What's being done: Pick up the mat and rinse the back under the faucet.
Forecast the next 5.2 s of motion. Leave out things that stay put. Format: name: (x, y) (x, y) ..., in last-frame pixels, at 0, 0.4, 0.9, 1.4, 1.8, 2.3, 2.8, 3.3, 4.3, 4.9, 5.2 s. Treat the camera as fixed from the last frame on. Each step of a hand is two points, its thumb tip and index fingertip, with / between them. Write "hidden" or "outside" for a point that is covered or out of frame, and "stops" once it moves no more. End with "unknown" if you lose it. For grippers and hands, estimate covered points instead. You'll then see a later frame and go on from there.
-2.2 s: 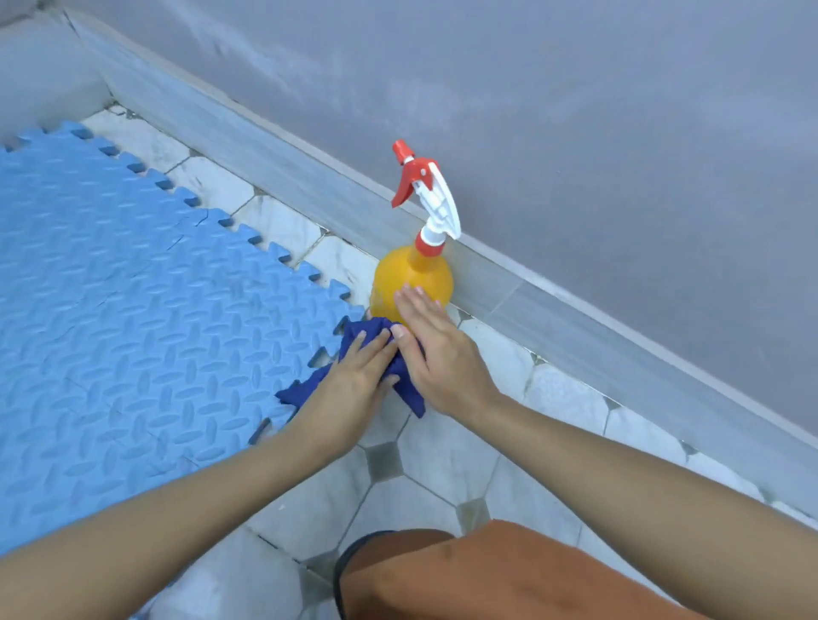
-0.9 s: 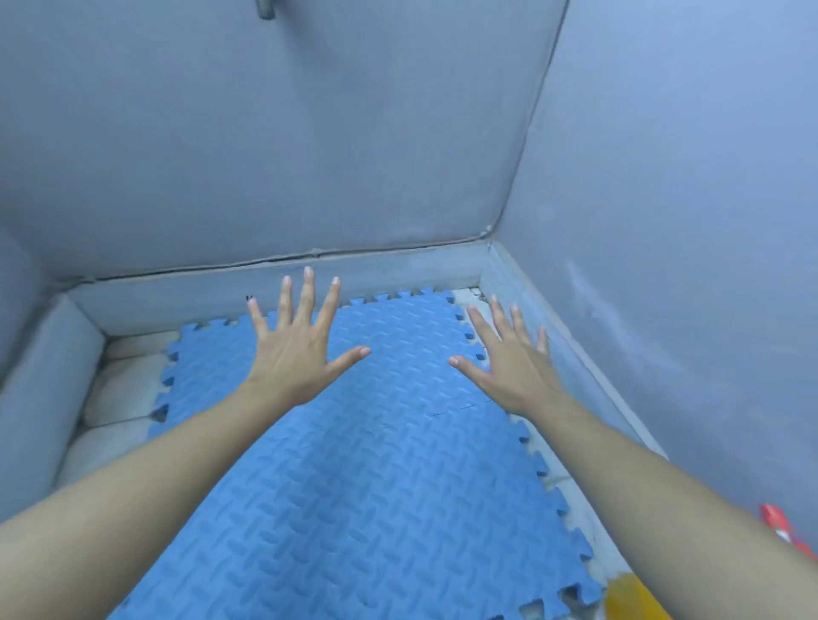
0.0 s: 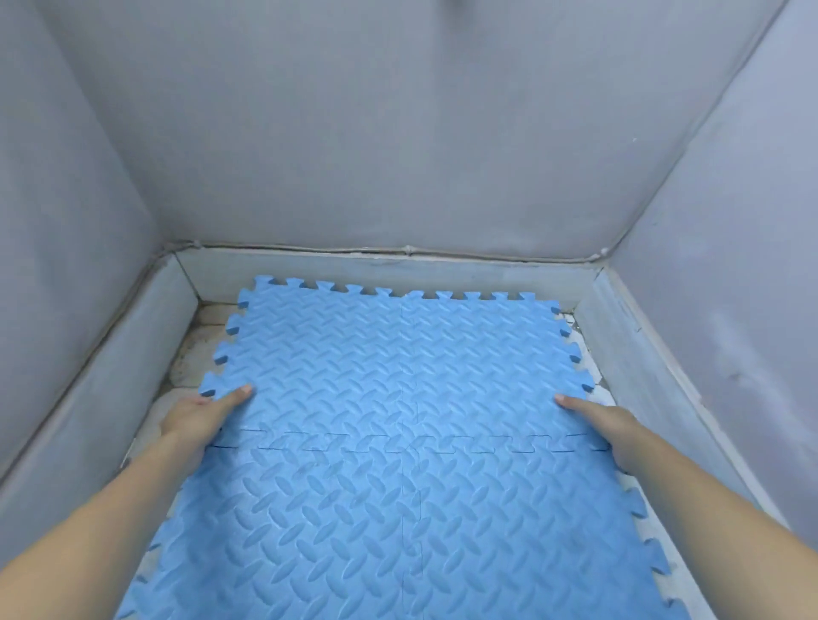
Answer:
blue foam puzzle mat: (412, 447) (410, 307) (411, 251) (435, 269) (446, 277) (461, 285) (350, 310) (453, 330) (420, 307) (398, 332) (403, 328)
left hand: (262, 385)/(227, 411) (211, 201)/(156, 215) (225, 143)/(191, 167) (274, 166)/(255, 188) (295, 175)/(278, 191) (302, 184)/(292, 188) (154, 230)/(160, 230) (311, 194)/(296, 197) (246, 183)/(223, 198) (241, 218)/(183, 218) (260, 225)/(180, 216)
right hand: (546, 398)/(567, 419) (601, 239)/(625, 253) outside outside outside (545, 157)/(596, 165) (285, 152)/(286, 95) (425, 408)/(401, 363) (549, 372)/(552, 314) (420, 235)/(435, 187) (421, 225)/(424, 176)

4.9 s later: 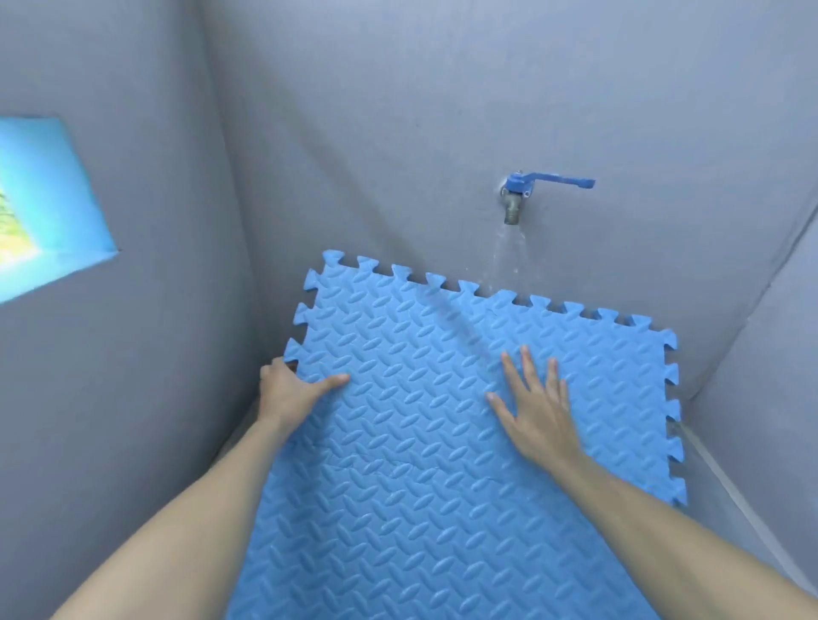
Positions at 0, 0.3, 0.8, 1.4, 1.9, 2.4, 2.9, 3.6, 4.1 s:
blue foam puzzle mat: (467, 479) (471, 475) (463, 465) (458, 478) (455, 490) (453, 491) (469, 499) (519, 517) (560, 511)
left hand: (350, 372)/(304, 365) (363, 377)/(301, 363) (361, 382)/(302, 368) (359, 381)/(294, 372) (356, 389)/(292, 382) (340, 390)/(280, 371) (406, 474)/(395, 407) outside outside
right hand: (493, 392)/(506, 350) (493, 381)/(497, 339) (578, 267)/(586, 185) (556, 270)/(581, 184) (612, 525)/(679, 462) (636, 577)/(670, 611) (642, 579)/(674, 557) (772, 562)/(789, 539) outside/(817, 488)

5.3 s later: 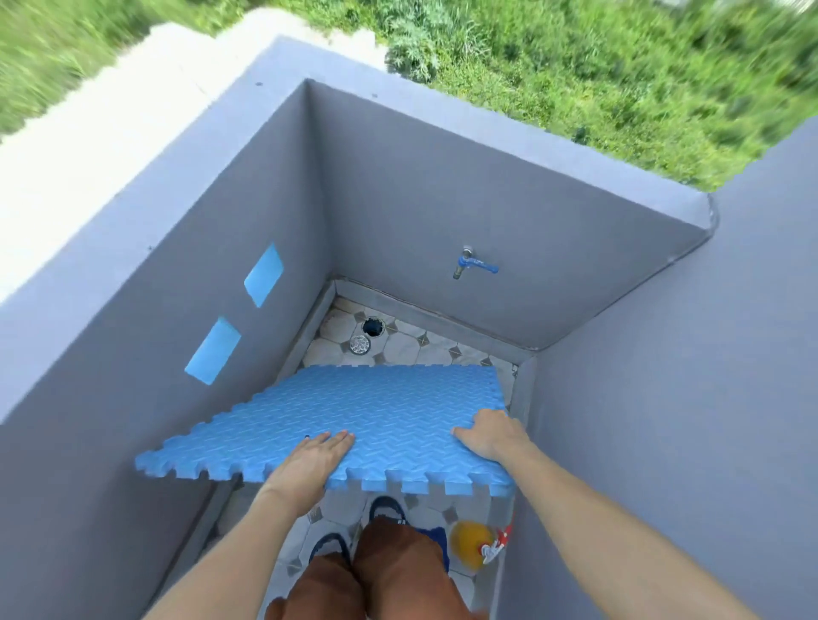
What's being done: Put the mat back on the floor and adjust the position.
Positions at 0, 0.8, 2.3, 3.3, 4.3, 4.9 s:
blue foam puzzle mat: (371, 415) (262, 614) outside outside outside outside
left hand: (304, 465)/(353, 420) outside outside outside outside outside
right hand: (454, 426)/(478, 432) (378, 525)/(410, 511) outside outside outside outside

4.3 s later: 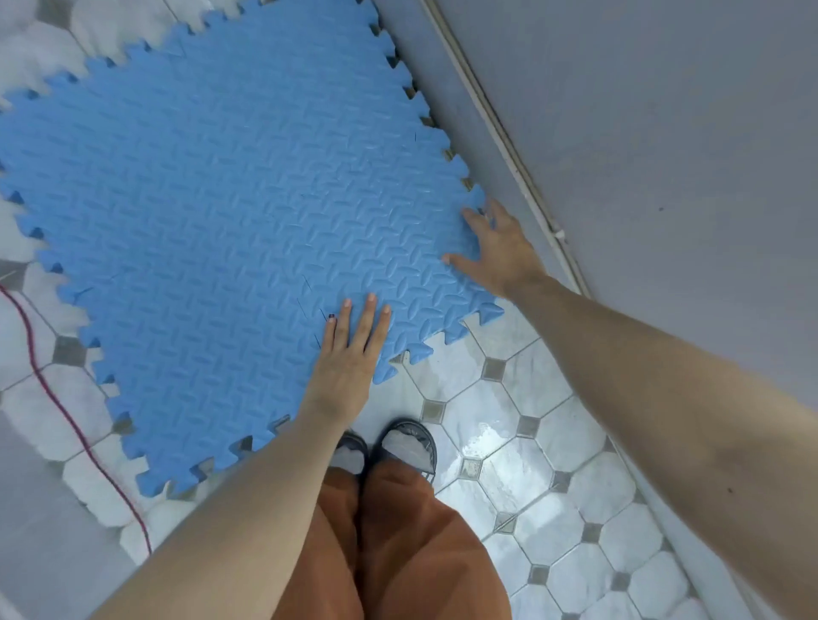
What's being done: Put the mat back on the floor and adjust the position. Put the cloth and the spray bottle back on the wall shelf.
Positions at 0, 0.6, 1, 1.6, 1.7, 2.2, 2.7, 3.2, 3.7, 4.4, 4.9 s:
blue foam puzzle mat: (236, 217) (239, 187) (247, 182) (247, 182) (247, 182) (247, 182) hidden hidden hidden hidden hidden
left hand: (345, 365)/(380, 306) (378, 306)/(346, 250) (378, 307)/(346, 241) (605, 314)/(575, 38) (739, 343)/(669, 94) outside outside outside outside unknown
right hand: (446, 256)/(468, 205) (430, 292)/(463, 233) (429, 287)/(452, 219) (777, 244)/outside outside outside outside outside outside unknown

